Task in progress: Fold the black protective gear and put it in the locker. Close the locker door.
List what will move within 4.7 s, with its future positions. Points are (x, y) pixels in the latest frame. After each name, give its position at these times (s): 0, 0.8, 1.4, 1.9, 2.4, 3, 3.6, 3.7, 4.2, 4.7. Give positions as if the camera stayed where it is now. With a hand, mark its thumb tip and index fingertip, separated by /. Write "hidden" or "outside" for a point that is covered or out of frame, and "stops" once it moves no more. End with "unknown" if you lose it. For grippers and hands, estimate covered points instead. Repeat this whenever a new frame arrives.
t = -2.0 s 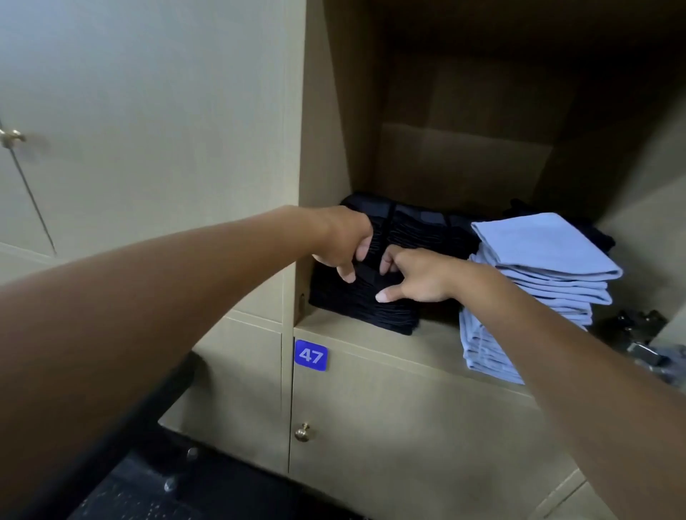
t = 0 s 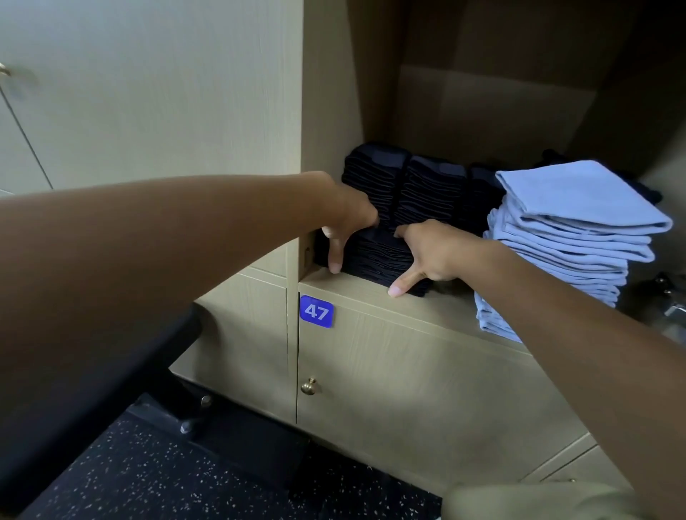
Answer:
stack of folded black protective gear: (371, 257) (385, 254) (378, 261) (377, 258) (383, 251) (375, 258) stops
left hand: (331, 292)/(352, 254) (373, 298)/(377, 227) (357, 323)/(379, 232) (358, 328)/(382, 229) (364, 292)/(382, 220) (341, 443)/(316, 416) outside/(358, 493) outside/(369, 510) outside outside
right hand: (389, 298)/(395, 235) (387, 283)/(411, 218) (358, 320)/(408, 242) (362, 325)/(410, 237) (393, 275)/(424, 230) (426, 347)/(434, 336) unknown

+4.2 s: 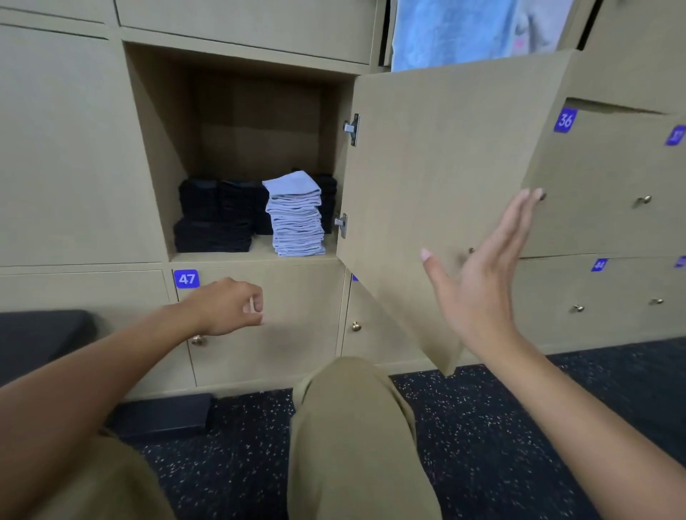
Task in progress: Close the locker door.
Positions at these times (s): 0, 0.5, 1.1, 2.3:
wooden locker door number 34: (445, 204) (399, 205) (267, 171) (194, 187)
left hand: (265, 318)/(257, 312) (221, 335)/(211, 330) (73, 332)/(54, 335) (112, 277)/(105, 281)
right hand: (430, 248)/(524, 198) (391, 255)/(447, 199) (154, 239)/(180, 187) (165, 214)/(173, 177)

